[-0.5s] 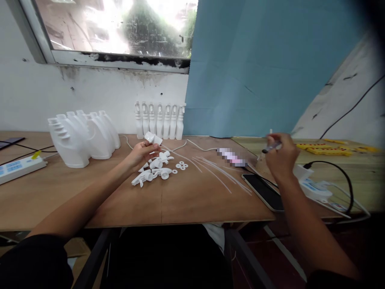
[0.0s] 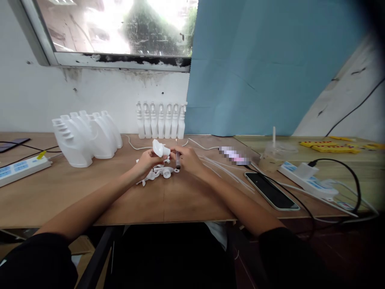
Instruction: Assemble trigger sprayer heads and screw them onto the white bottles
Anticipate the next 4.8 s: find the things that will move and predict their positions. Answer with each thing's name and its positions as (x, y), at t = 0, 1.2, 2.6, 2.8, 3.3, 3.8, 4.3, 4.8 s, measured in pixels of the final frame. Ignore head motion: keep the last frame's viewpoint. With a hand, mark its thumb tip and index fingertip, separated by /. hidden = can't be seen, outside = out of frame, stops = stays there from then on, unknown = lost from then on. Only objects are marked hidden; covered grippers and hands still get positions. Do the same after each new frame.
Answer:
white trigger sprayer head: (159, 149) (174, 174) (160, 160) (161, 163) (162, 161) (164, 158) (154, 148) (141, 151)
small screwdriver: (178, 160) (197, 151) (184, 170) (189, 164) (189, 161) (184, 169) (189, 159) (195, 152)
thin translucent dip tube: (196, 160) (221, 167) hidden hidden hidden hidden hidden hidden
left hand: (168, 157)/(166, 152) (177, 174)/(179, 172) (163, 155)/(159, 154) (163, 158)/(161, 157) (159, 156)/(161, 155) (160, 152)/(163, 155) (159, 150)/(156, 147) (147, 151)/(141, 147)
right hand: (169, 153)/(166, 154) (196, 147)/(198, 144) (172, 166)/(169, 166) (173, 163)/(173, 164) (172, 162)/(172, 162) (170, 165)/(166, 160) (179, 155)/(173, 155) (185, 149)/(182, 152)

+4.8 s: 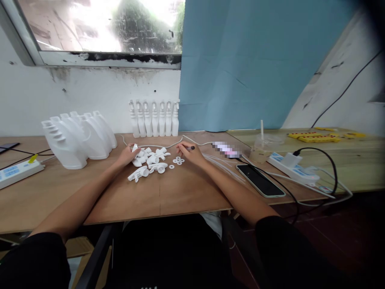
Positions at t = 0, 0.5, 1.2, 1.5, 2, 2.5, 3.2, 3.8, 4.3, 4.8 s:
white trigger sprayer head: (131, 105) (131, 105) (134, 104) (136, 105) (128, 94) (165, 99) (194, 121) (191, 122) (192, 122) (226, 114)
white plastic bottle: (134, 125) (134, 125) (137, 125) (138, 125) (133, 122) (153, 147) (167, 145) (162, 146) (158, 155) (114, 139)
small screwdriver: (188, 148) (186, 149) (187, 159) (189, 160) (194, 150) (182, 119) (203, 133) (199, 134) (200, 132) (229, 128)
left hand: (142, 150)/(136, 146) (139, 146)/(136, 152) (137, 117)/(133, 102) (142, 115)/(134, 100) (132, 99)/(124, 90) (163, 105)/(154, 86) (161, 163)/(160, 138) (155, 160)/(159, 146) (148, 151)/(160, 151) (106, 145)/(107, 137)
right hand: (179, 146)/(176, 149) (178, 149)/(176, 152) (183, 154)/(182, 157) (184, 155)/(183, 157) (187, 144)/(184, 145) (167, 111)/(160, 117) (187, 125)/(188, 131) (189, 128)/(188, 128) (188, 128)/(186, 128) (224, 113)/(221, 114)

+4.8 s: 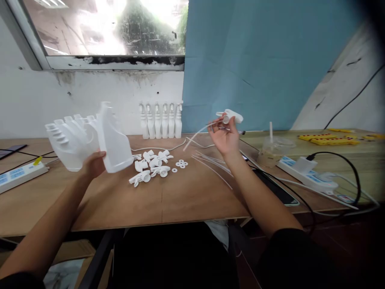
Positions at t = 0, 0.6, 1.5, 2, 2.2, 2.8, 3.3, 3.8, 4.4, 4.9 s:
white trigger sprayer head: (232, 116) (217, 126) (212, 131) (206, 133) (203, 133) (161, 156) (152, 162) (154, 164) (157, 169) (152, 162)
white plastic bottle: (114, 143) (85, 146) (86, 147) stops
small screwdriver: (235, 131) (226, 137) (227, 137) (215, 141) (209, 144) (178, 172) (191, 166) (178, 178) (189, 165) (184, 172)
thin translucent dip tube: (197, 133) (209, 166) (218, 170) (216, 170) (216, 170) hidden hidden hidden hidden hidden
left hand: (107, 148)/(109, 140) (101, 154)/(72, 146) (100, 152)/(73, 144) (158, 177)/(161, 169) (174, 173)/(177, 160) (167, 162)/(164, 151) (156, 155)/(157, 158) (158, 157)/(157, 158) (166, 162)/(162, 162) (157, 154)/(156, 158)
right hand: (230, 115)/(226, 116) (218, 125)/(215, 131) (212, 128)/(211, 135) unknown

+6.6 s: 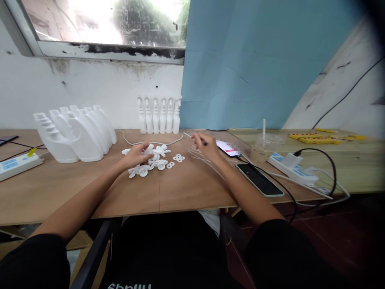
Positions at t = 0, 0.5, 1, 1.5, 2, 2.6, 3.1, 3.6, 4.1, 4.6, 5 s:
small screwdriver: (202, 141) (270, 126) (275, 123) (281, 120) (268, 126) (267, 126) (265, 126) (209, 140) (198, 149) stops
left hand: (154, 155)/(154, 151) (152, 157)/(154, 155) (153, 157)/(155, 155) (153, 157)/(154, 154) (153, 157)/(154, 154) (153, 157)/(153, 155) (153, 160)/(154, 155) (153, 145)/(151, 148) (150, 133)/(146, 127) unknown
right hand: (196, 135)/(193, 140) (261, 130)/(266, 130) (267, 127)/(266, 130) (270, 122)/(268, 125) (262, 128)/(263, 128) (262, 127)/(264, 129) (256, 128)/(265, 124) (204, 135)/(209, 142) (192, 144)/(198, 153) (194, 141)/(200, 151) (194, 142)/(201, 151)

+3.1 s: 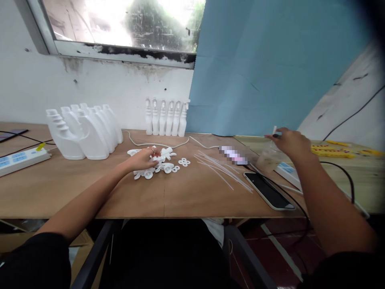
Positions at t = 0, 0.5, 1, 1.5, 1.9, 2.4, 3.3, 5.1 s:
white trigger sprayer head: (148, 104) (148, 104) (148, 104) (148, 104) (148, 104) (143, 95) (224, 126) (237, 125)
white plastic bottle: (149, 124) (149, 124) (149, 124) (151, 121) (152, 120) (145, 118) (190, 150) (27, 142)
small screwdriver: (276, 135) (217, 146) (205, 154) (207, 152) (208, 152) (212, 151) (231, 143) (240, 140)
left hand: (159, 163)/(160, 157) (160, 147)/(157, 150) (155, 135)/(152, 128) unknown
right hand: (267, 136)/(276, 133) (212, 140)/(216, 148) (199, 149)/(205, 158) (202, 146)/(207, 156) (202, 147)/(208, 157) (205, 145)/(211, 156) (214, 132)/(215, 140) (238, 127)/(227, 129)

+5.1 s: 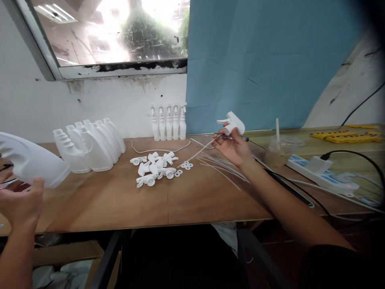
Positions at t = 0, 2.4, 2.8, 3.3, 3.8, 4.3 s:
white trigger sprayer head: (234, 123) (203, 136) (164, 156) (155, 160) (155, 158) (162, 168)
white plastic bottle: (35, 163) (65, 161) stops
small screwdriver: (238, 138) (210, 139) (182, 167) (195, 160) (191, 167) (194, 160)
thin translucent dip tube: (199, 152) (222, 170) hidden hidden hidden hidden
left hand: (45, 179)/(10, 169) (163, 160)/(162, 152) (169, 157)/(169, 155) (157, 155)/(161, 158) (165, 158)/(159, 156) (166, 163)/(164, 161)
right hand: (234, 125)/(224, 128) (201, 138)/(204, 141) (172, 163)/(171, 157) (179, 160)/(178, 159) (177, 164)/(175, 168) (179, 160)/(181, 164)

